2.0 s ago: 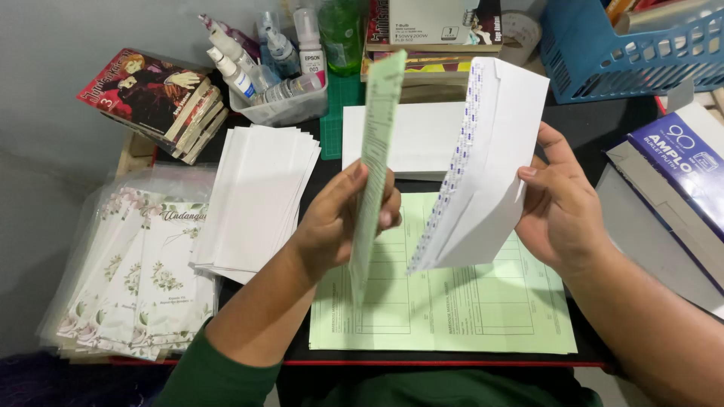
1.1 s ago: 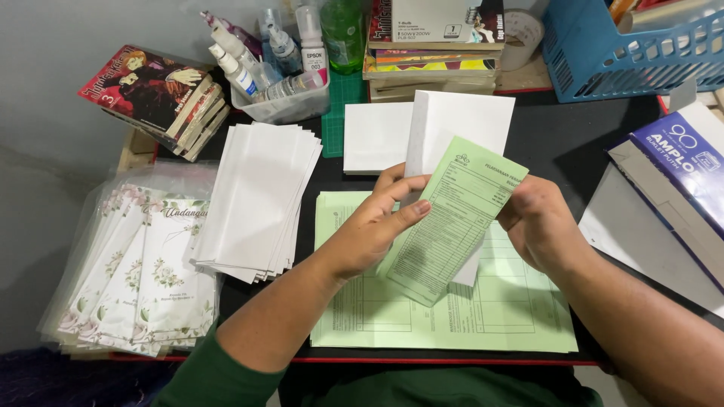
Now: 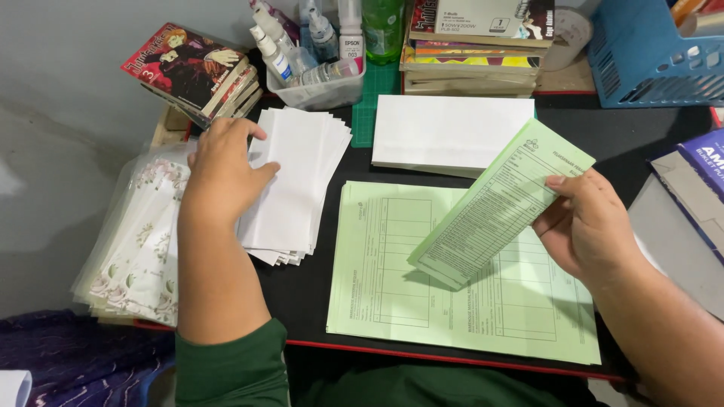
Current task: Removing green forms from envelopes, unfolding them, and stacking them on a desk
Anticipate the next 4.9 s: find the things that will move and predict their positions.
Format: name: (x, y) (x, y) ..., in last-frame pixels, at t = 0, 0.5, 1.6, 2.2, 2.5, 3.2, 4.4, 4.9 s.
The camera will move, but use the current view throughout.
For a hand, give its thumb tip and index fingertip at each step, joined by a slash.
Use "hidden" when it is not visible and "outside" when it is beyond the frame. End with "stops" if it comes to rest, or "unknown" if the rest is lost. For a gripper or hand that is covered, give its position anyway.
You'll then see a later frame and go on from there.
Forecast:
green paper form: (500, 206) (497, 224) (488, 181) (511, 144) (505, 145) (458, 261) (471, 271) (471, 271)
left hand: (275, 166)/(262, 142) (470, 247)/(457, 207) (389, 151)/(388, 140) (357, 132)/(333, 169) (338, 125)/(321, 163) (355, 245)/(339, 216) (453, 313)/(455, 235) (447, 290)/(383, 199)
right hand: (550, 180)/(544, 161) (518, 201)/(519, 176) (574, 190)/(533, 157) (688, 146)/(665, 170) outside/(704, 162) (560, 260)/(557, 194) (450, 324)/(453, 238) (502, 269)/(522, 223)

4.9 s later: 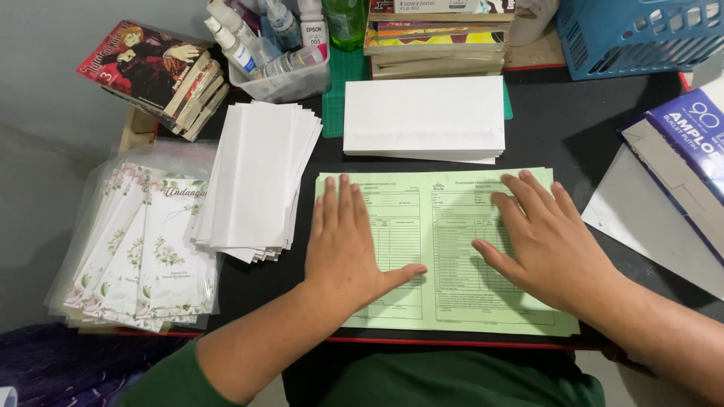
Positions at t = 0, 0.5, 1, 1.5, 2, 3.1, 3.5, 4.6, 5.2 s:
white envelope: (423, 114) (423, 114) (423, 114) (423, 114) (423, 114) (418, 168) (424, 152) (482, 101) (462, 143)
green paper form: hidden hidden hidden hidden hidden hidden hidden (343, 110) (365, 124)
left hand: (426, 272)/(355, 185) (429, 280)/(393, 187) (430, 285)/(405, 218) (425, 304)/(383, 229) (410, 253)/(405, 215) (382, 158)/(386, 154) (375, 141)/(399, 159) (323, 120)/(342, 102) (349, 135)/(344, 142)
right hand: (476, 246)/(495, 199) (440, 253)/(455, 182) (460, 273)/(466, 207) (463, 307)/(478, 228) (480, 239)/(478, 191) (522, 119)/(493, 107) (497, 160)/(491, 145) (518, 131)/(526, 115) (509, 139)/(521, 116)

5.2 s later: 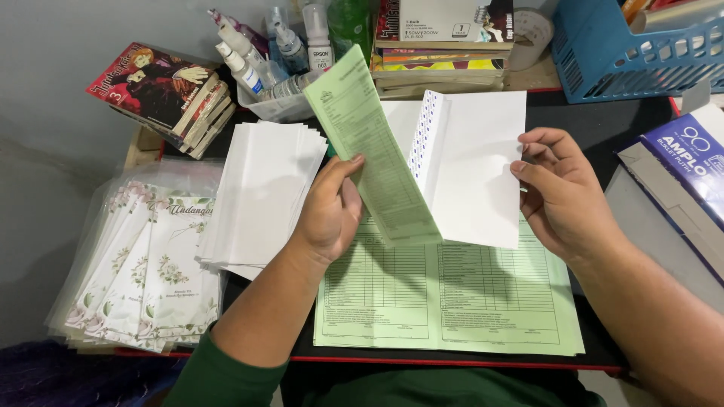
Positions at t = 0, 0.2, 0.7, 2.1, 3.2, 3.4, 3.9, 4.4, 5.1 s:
white envelope: (469, 167) (466, 168) (479, 174) (363, 164) (273, 192) stops
green paper form: (376, 149) (396, 174) (434, 188) (493, 148) (474, 168) (456, 182) (453, 175) (457, 149) (441, 149)
left hand: (360, 159)/(355, 166) (382, 176)/(402, 158) (410, 207)/(428, 190) (321, 160)/(322, 136) (435, 219)/(423, 182) (444, 227)/(432, 190) (404, 191)/(405, 179) (364, 166)/(363, 140) (350, 168)/(345, 135)
right hand: (514, 164)/(526, 143) (507, 169)/(505, 159) (507, 185)/(465, 184) (511, 180)/(492, 151) (474, 220)/(481, 214) (465, 226)/(473, 207) (492, 202)/(484, 176) (526, 176)/(516, 145) (560, 144)/(546, 141)

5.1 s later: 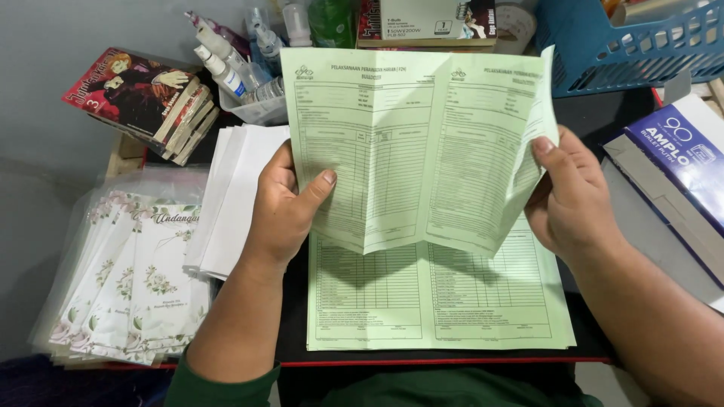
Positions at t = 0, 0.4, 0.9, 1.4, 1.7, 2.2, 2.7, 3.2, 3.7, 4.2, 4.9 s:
green paper form: (424, 149) (435, 122) (437, 130) (458, 105) (428, 94) (440, 111) (423, 142) (421, 160) (419, 165) (431, 179) (424, 268)
left hand: (333, 172)/(327, 138) (282, 148)/(278, 167) (285, 154)/(276, 188) (303, 161)/(302, 143) (309, 151)/(310, 145) (300, 152)/(292, 127) (281, 136)/(281, 145) (288, 142)/(288, 135) (293, 144)/(291, 138) (299, 175)/(281, 124) (322, 260)/(303, 225)
right hand: (543, 141)/(529, 137) (622, 119)/(618, 162) (623, 122)/(615, 158) (659, 116)/(639, 144) (572, 111)/(582, 126) (601, 91)/(625, 115) (560, 111)/(583, 136) (553, 126)/(572, 139) (552, 119)/(570, 116) (577, 142)/(591, 127) (525, 236)/(523, 185)

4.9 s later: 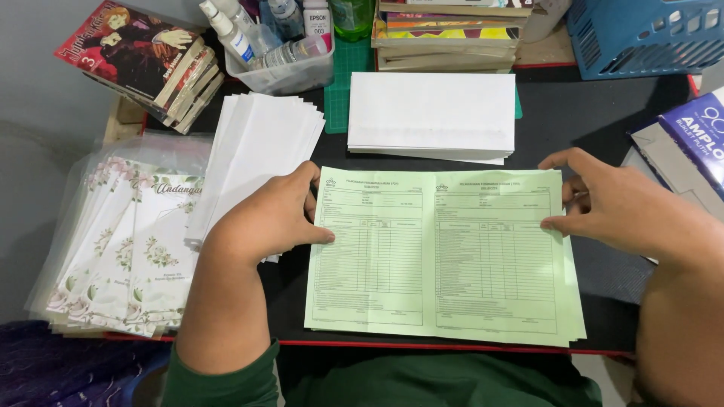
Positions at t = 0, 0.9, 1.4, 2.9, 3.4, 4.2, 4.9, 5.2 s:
left hand: (332, 240)/(313, 203) (448, 298)/(444, 221) (417, 290)/(372, 197) (405, 272)/(383, 198) (466, 321)/(462, 223) (382, 325)/(380, 204) (387, 154)/(408, 122) (380, 149)/(405, 157)
right hand: (545, 225)/(545, 171) (441, 285)/(445, 217) (499, 259)/(533, 183) (491, 283)/(502, 205) (488, 282)/(499, 206) (506, 320)/(497, 204) (509, 158)/(497, 137) (517, 140)/(515, 107)

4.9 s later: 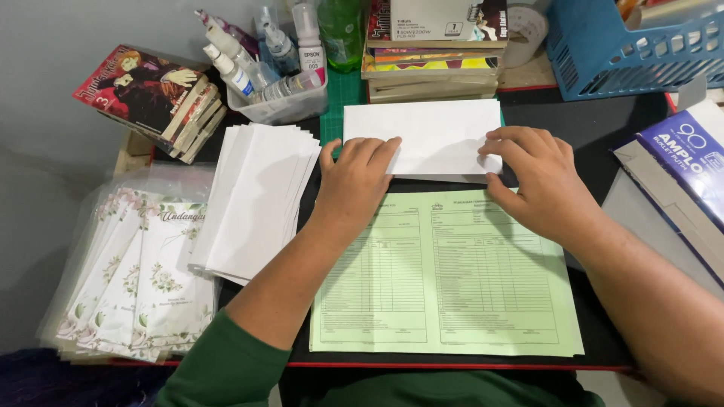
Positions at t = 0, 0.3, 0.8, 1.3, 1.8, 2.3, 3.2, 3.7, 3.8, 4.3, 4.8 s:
white envelope: (422, 138) (421, 140) (440, 214) (455, 165) (481, 152) (468, 176) (427, 163) (251, 189) (251, 192) (254, 200) (254, 200)
green paper form: hidden hidden hidden hidden (371, 154) (427, 191) (476, 185) (496, 161) (496, 160) (468, 180) (468, 198)
left hand: (380, 176)/(397, 145) (372, 171)/(395, 178) (394, 188)/(402, 206) (418, 197)/(424, 191) (338, 141)/(355, 143) (398, 179)/(413, 167) (392, 174)/(398, 155) (229, 185)/(210, 150) (226, 189)/(211, 160) (399, 213)/(395, 184) (435, 221)/(413, 196)
right hand: (494, 177)/(482, 158) (500, 159)/(496, 129) (482, 192)/(460, 166) (480, 198)/(467, 168) (520, 170)/(518, 144) (482, 179)/(502, 151) (481, 184)/(460, 175) (498, 169)/(485, 163) (499, 168)/(483, 162) (467, 200)/(465, 189) (462, 222)/(454, 185)

